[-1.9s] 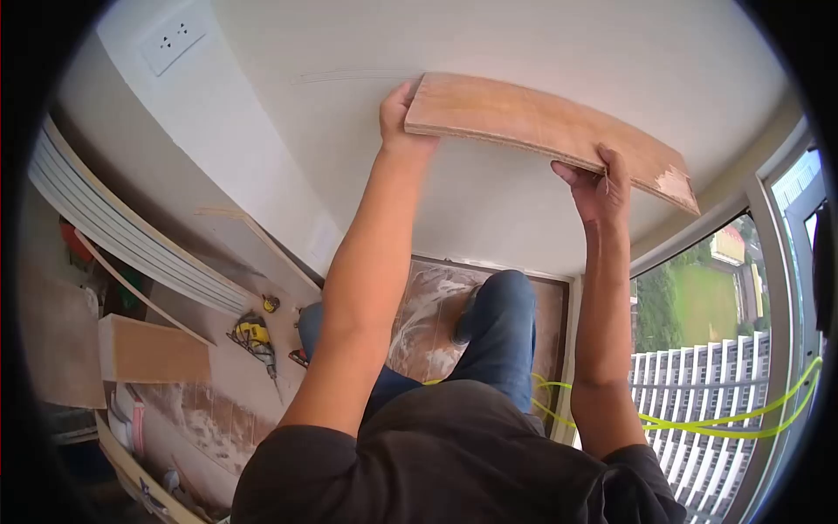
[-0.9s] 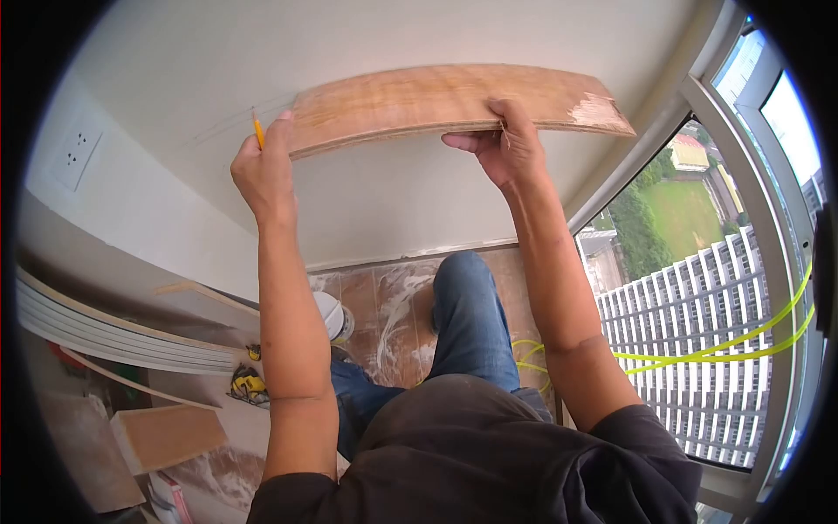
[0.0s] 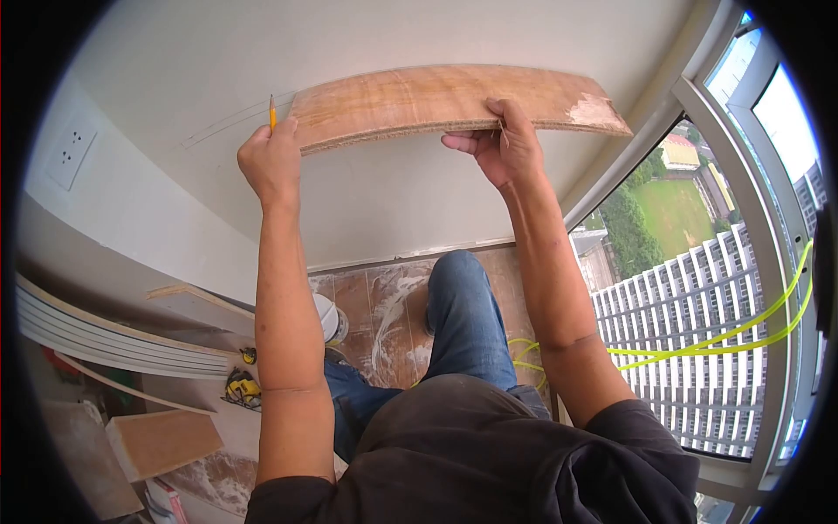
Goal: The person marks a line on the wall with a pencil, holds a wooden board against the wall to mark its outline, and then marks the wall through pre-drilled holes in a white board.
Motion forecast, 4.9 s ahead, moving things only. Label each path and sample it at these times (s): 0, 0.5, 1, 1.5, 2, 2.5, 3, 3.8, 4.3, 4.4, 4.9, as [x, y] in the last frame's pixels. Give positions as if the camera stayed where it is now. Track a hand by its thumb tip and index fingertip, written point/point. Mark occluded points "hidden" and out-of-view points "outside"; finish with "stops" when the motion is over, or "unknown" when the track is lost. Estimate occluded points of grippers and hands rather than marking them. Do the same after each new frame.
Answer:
brown plywood board: [456, 98] [457, 99] [455, 99] [449, 99] [434, 99] [434, 98] [434, 98] [450, 99] stops
yellow pencil: [272, 117] [273, 117] [272, 116] [274, 160] [282, 140] [278, 120] [277, 124] [324, 162] [300, 54] [315, 60] [243, 68]
left hand: [289, 121]/[284, 147] [288, 122]/[286, 145] [288, 122]/[286, 144] [273, 159]/[285, 162] [287, 143]/[291, 121] [287, 128]/[296, 104] [281, 136]/[290, 113] [317, 153]/[320, 151] [280, 70]/[282, 69] [294, 71]/[294, 74] [243, 82]/[251, 80]

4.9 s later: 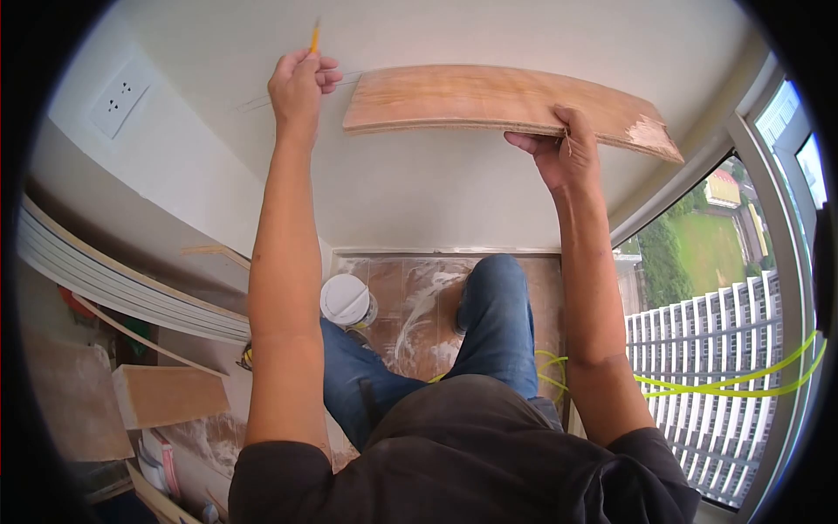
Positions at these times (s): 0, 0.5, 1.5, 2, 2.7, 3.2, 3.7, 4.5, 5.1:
brown plywood board: [513, 100] [524, 102] [505, 98] [471, 168] [175, 357] [160, 361] [201, 324] [189, 290] [185, 294]
yellow pencil: [314, 39] hidden hidden [348, 297] [165, 329] hidden hidden hidden hidden
left hand: [313, 53]/[320, 53] [511, 114]/[518, 124] [459, 91]/[477, 90] [339, 299]/[352, 288] [195, 373]/[186, 346] [222, 339]/[221, 335] [230, 304]/[234, 309] [204, 278]/[208, 289] [370, 438]/[371, 442]
right hand: [560, 105]/[541, 96] [564, 106]/[539, 99] [559, 101]/[538, 94] [516, 179]/[497, 177] [365, 285]/[363, 304] [468, 243]/[447, 257] [467, 243]/[443, 254] [457, 236]/[435, 248] [468, 239]/[441, 249]

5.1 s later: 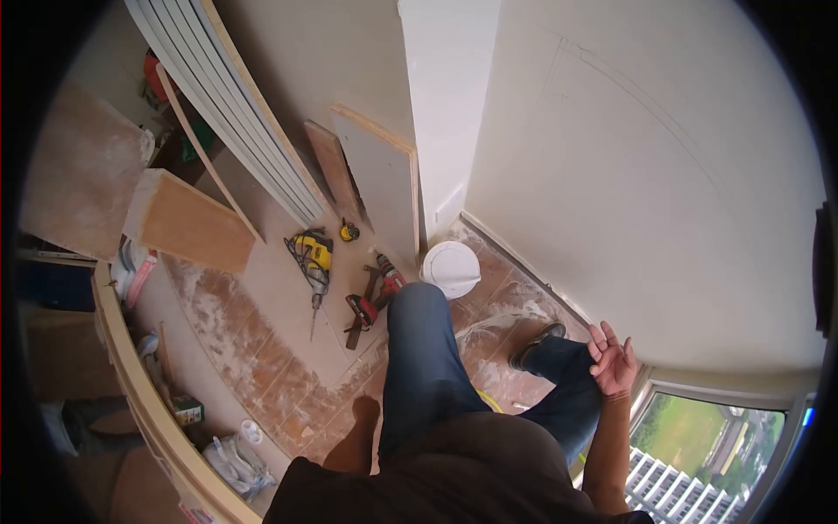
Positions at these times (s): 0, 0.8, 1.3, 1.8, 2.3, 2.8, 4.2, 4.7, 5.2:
yellow pencil: hidden [432, 312] [344, 113] [381, 138] [358, 191] [560, 17] [587, 68] [560, 47] [589, 150]
white board with pre-drilled holes: [382, 187] [382, 187] [382, 187] [383, 216] [351, 215] [386, 219] [654, 240] [664, 240] [636, 282]
left hand: [372, 403]/[370, 406] [462, 363]/[470, 300] [361, 157]/[365, 121] [385, 189]/[387, 153] [335, 228]/[337, 210] [364, 295]/[330, 132] [622, 157]/[600, 117] [609, 139]/[588, 103] [618, 237]/[604, 196]
right hand: [632, 336]/[605, 323] [641, 356]/[617, 339] [641, 351]/[617, 335] [632, 343]/[606, 328] [628, 347]/[603, 332] [545, 359]/[513, 352] [705, 341]/[683, 308] [710, 345]/[692, 311] [679, 359]/[661, 326]

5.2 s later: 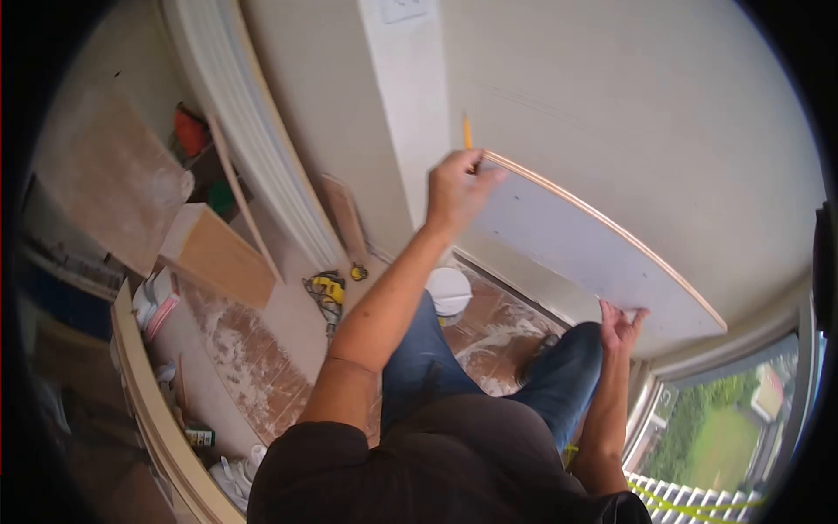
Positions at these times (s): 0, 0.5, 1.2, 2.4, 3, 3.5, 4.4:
yellow pencil: [467, 132] [415, 213] [402, 233] [436, 172] [455, 100] [461, 89] [465, 85]
white board with pre-drilled holes: [587, 252] [562, 279] [576, 289] [589, 273] [584, 188] [582, 169] [584, 168]
left hand: [501, 173]/[488, 156] [457, 247]/[437, 221] [452, 271]/[429, 254] [477, 195]/[465, 182] [488, 118]/[477, 115] [492, 107]/[483, 105] [495, 105]/[483, 101]
right hand: [650, 310]/[627, 290] [640, 310]/[616, 294] [639, 301]/[613, 286] [639, 309]/[616, 295] [643, 251]/[617, 252] [639, 232]/[617, 240] [643, 228]/[621, 237]

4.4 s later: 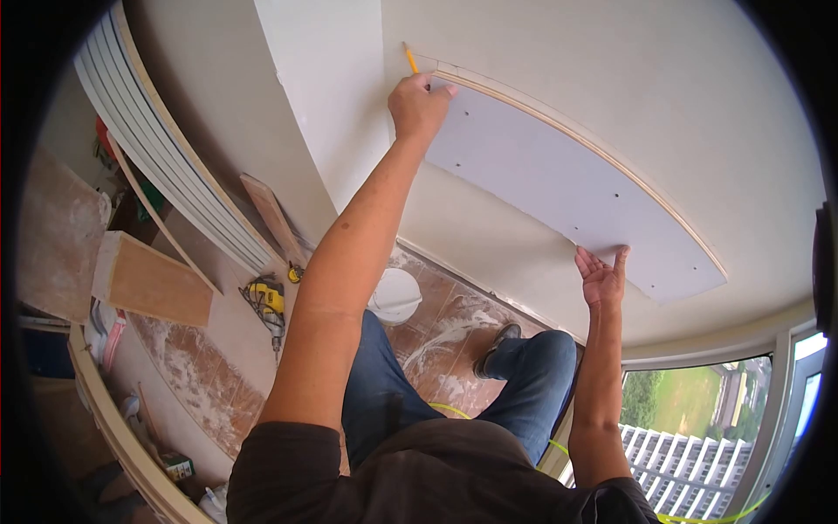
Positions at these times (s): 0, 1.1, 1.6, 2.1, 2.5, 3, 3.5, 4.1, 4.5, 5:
yellow pencil: [411, 60] [436, 115] [432, 108] [428, 107] [425, 109] stops
white board with pre-drilled holes: [570, 179] [550, 172] [554, 162] [553, 160] [554, 162] [551, 159] [589, 171] [589, 173] [550, 161] [551, 160]
left hand: [453, 90]/[435, 82] [482, 131]/[428, 106] [479, 131]/[422, 104] stops

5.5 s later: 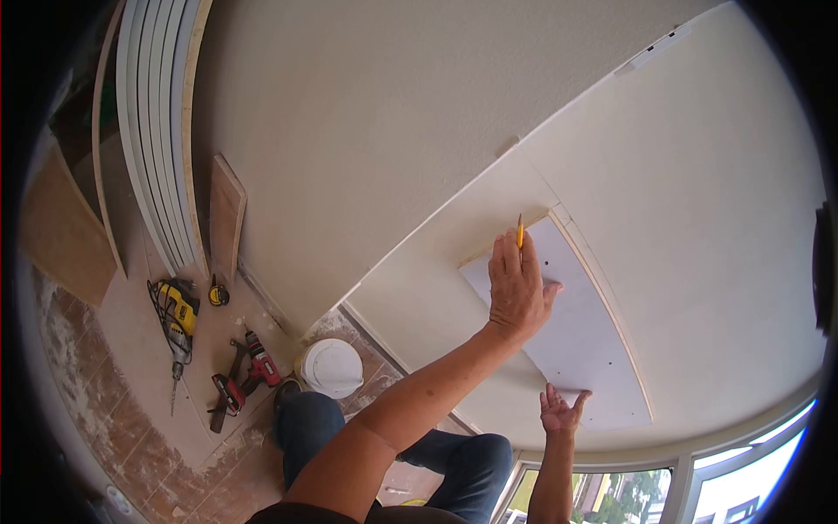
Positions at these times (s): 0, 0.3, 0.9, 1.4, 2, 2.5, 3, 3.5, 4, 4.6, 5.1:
yellow pencil: [520, 232] [519, 232] [517, 230] [524, 230] [428, 272] [440, 260] stops
white board with pre-drilled holes: [576, 321] [576, 321] [575, 321] [576, 322] [571, 321] [562, 321] [563, 321] [564, 321] [563, 322] [557, 319] [560, 310]
left hand: [555, 287]/[523, 233] [555, 287]/[523, 234] [555, 285]/[523, 232] [554, 285]/[524, 231] [476, 309]/[451, 276] [476, 303]/[458, 265] [478, 303]/[458, 265] [479, 303]/[458, 265] [480, 304]/[458, 266] [476, 307]/[459, 262] [473, 310]/[456, 264]

